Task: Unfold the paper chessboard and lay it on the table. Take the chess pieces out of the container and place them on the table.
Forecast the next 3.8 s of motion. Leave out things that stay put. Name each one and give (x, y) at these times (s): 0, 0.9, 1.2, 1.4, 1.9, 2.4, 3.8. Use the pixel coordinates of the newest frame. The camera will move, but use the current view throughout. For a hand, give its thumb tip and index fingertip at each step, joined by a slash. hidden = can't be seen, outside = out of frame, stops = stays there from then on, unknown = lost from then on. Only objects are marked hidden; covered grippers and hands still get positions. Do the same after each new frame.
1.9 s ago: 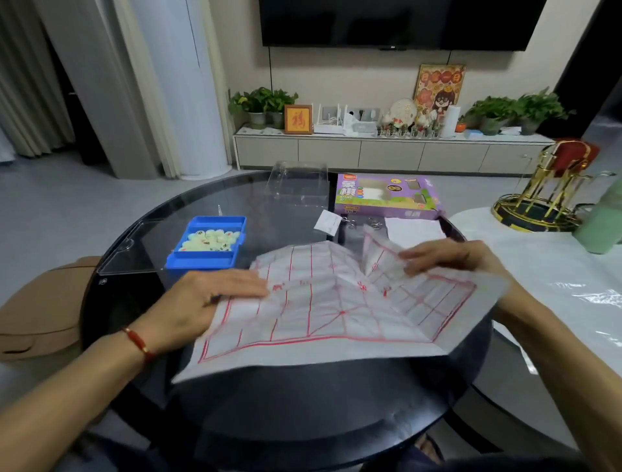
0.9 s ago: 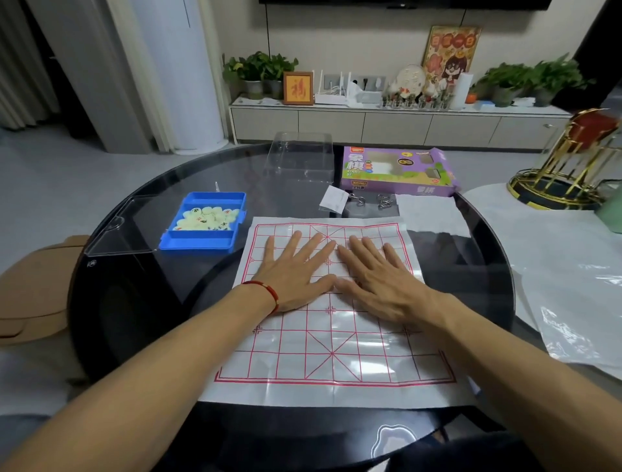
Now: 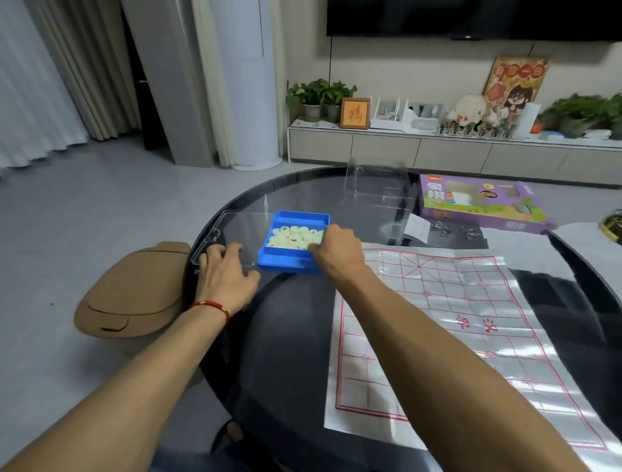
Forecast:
blue container with clear hinged lid: (294, 240) (249, 277) (244, 280) (234, 281) (230, 275) (233, 275) (227, 276)
left hand: (250, 271)/(239, 249) (205, 293)/(204, 287) (184, 285)/(189, 285) (177, 288)/(178, 285) (169, 283)/(170, 279) stops
right hand: (321, 244)/(328, 240) (277, 256)/(270, 247) (275, 268)/(267, 260) (266, 269)/(258, 261) (255, 258)/(251, 259) (313, 270)/(315, 269) (247, 273)/(240, 265)

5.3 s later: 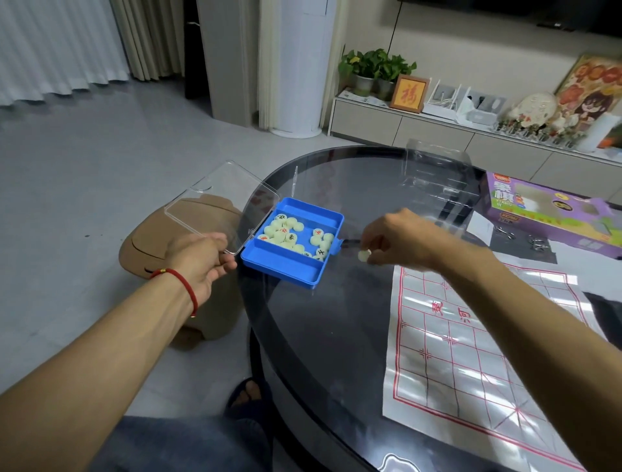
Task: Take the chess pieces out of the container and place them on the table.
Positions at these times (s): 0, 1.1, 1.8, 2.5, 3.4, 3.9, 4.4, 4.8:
round cream chess piece: (364, 255) (357, 266) stops
round cream chess piece: hidden hidden hidden (329, 217) (371, 254) stops
right hand: (367, 255)/(367, 251) (373, 278)/(365, 269) (301, 239)/(293, 232) (329, 222)/(325, 219) (379, 243)/(373, 237) (286, 237)/(276, 226) (298, 239)/(290, 229) (297, 237)/(294, 231)

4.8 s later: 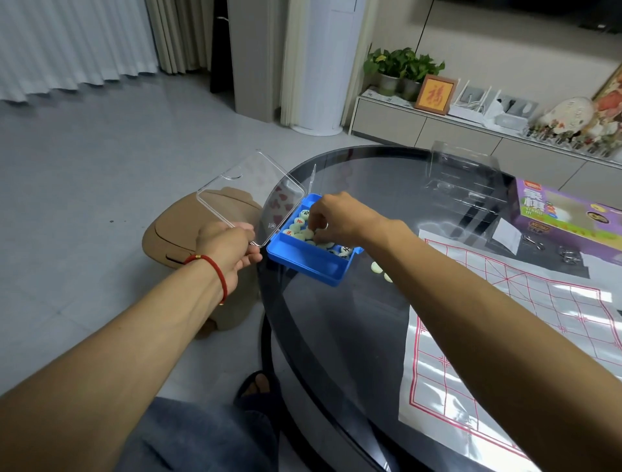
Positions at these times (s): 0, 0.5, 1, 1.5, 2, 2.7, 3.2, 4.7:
round cream chess piece: hidden hidden hidden hidden hidden (374, 211) (378, 236) (378, 236)
right hand: (317, 233)/(314, 227) (325, 235)/(314, 224) (326, 238)/(318, 225) (325, 239)/(319, 223) (325, 236)/(317, 222) (380, 224)/(371, 206) (385, 239)/(376, 222) (330, 236)/(335, 225)

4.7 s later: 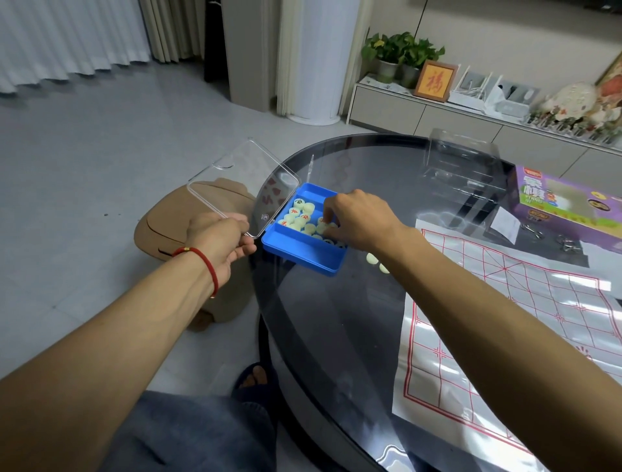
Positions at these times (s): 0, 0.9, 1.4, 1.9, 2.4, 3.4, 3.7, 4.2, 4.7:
round cream chess piece: hidden hidden hidden hidden hidden (353, 220) (404, 243) (396, 248) (396, 250)
right hand: (324, 227)/(329, 216) (324, 228)/(314, 219) (400, 218)/(400, 206) (388, 214)/(379, 201) (361, 218)/(358, 215) (352, 223)/(358, 218) (404, 244)/(407, 237) (404, 241)/(400, 238) (344, 219)/(337, 215)

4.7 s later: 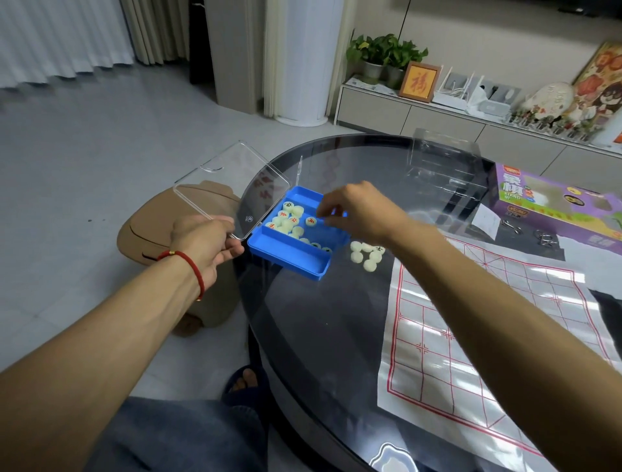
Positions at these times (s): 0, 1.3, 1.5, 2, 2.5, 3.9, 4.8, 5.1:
round cream chess piece: hidden (317, 235) (317, 232) (365, 198) hidden (361, 209) hidden hidden
round cream chess piece: hidden hidden hidden hidden hidden hidden (299, 217) (352, 199)
right hand: (328, 219)/(321, 215) (320, 235)/(312, 226) (320, 231)/(316, 225) (364, 204)/(361, 195) (316, 215)/(316, 209) (401, 211)/(406, 212) (302, 219)/(300, 212) (356, 206)/(350, 198)

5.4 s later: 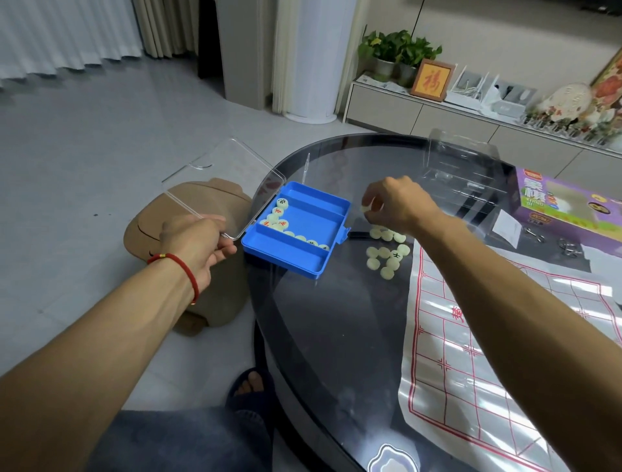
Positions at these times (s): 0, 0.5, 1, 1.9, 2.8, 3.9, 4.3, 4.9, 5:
round cream chess piece: (366, 208) (353, 218) (353, 218) (353, 218) (353, 218) (353, 218) (353, 218) (353, 218) hidden
round cream chess piece: hidden hidden hidden (295, 217) (320, 191) (357, 207) (362, 214) (362, 214) hidden
right hand: (366, 215)/(363, 206) (366, 224)/(358, 213) (289, 219)/(274, 221) (302, 220)/(295, 216) (324, 192)/(316, 188) (365, 202)/(358, 200) (369, 197)/(361, 194) (348, 187)/(344, 183) (325, 217)/(321, 207)

